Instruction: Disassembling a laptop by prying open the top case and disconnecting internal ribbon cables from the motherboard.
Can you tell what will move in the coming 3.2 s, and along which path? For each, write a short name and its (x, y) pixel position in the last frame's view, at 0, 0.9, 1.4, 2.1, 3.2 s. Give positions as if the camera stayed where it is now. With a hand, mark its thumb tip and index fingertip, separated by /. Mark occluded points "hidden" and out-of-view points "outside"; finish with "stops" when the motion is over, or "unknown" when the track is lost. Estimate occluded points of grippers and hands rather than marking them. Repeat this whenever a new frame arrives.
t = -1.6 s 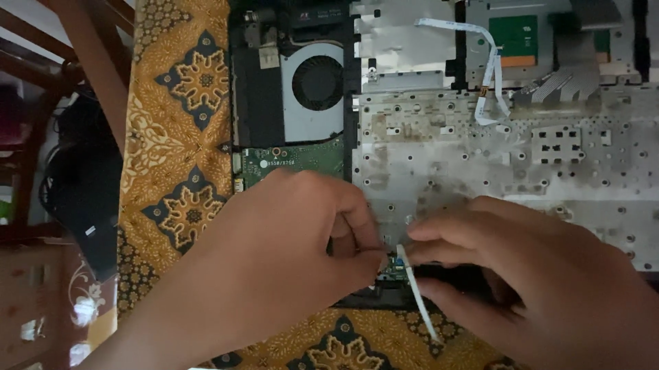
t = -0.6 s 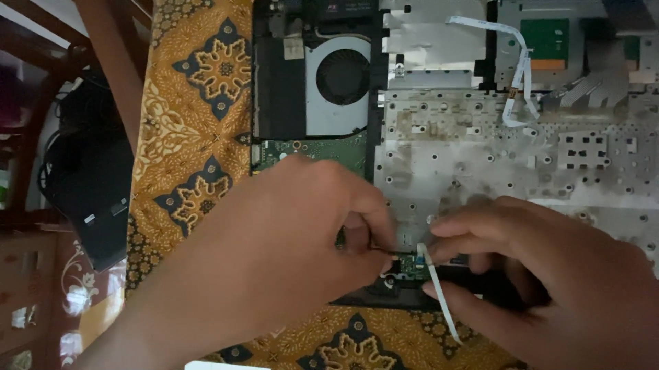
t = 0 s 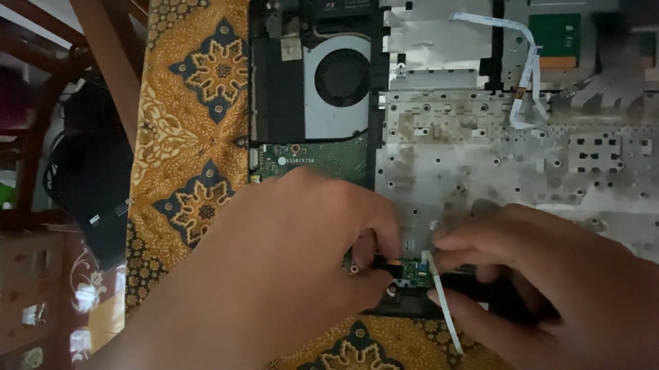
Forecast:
left hand: (376, 277)/(382, 279) (376, 267)/(365, 293) (404, 268)/(404, 290) (376, 261)/(364, 280) (388, 250)/(379, 266)
right hand: (457, 303)/(433, 226) (457, 293)/(445, 216) (458, 286)/(463, 193) (467, 291)/(464, 196) (458, 304)/(464, 204)

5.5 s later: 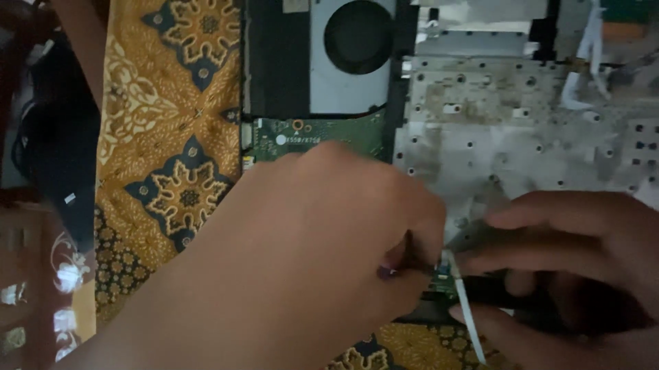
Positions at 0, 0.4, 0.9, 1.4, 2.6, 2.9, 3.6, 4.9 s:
white ribbon cable: (464, 303) (464, 303) (464, 303) (464, 303) (499, 308) (464, 293) (548, 169) (554, 310)
left hand: (413, 269)/(413, 280) (416, 280)/(400, 287) (418, 276)/(424, 287) (418, 281)/(407, 305) (458, 251)/(465, 247) (452, 237)/(461, 235) (444, 211)/(442, 177) (428, 267)/(453, 277)
right hand: (466, 327)/(474, 190) (475, 327)/(466, 201) (477, 304)/(459, 210) (506, 292)/(473, 275) (515, 323)/(462, 285) outside/(474, 319) (528, 269)/(489, 162) (536, 310)/(497, 242)

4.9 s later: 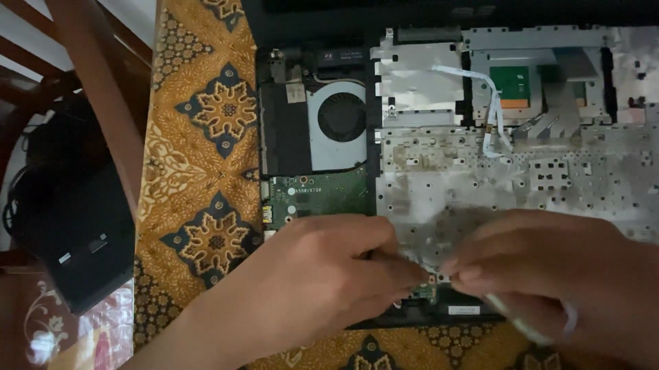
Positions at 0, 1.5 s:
white ribbon cable: (499, 305) (457, 174)
left hand: (405, 281)/(423, 287) (401, 270)/(428, 247)
right hand: (494, 311)/(454, 258) (423, 190)/(432, 146)

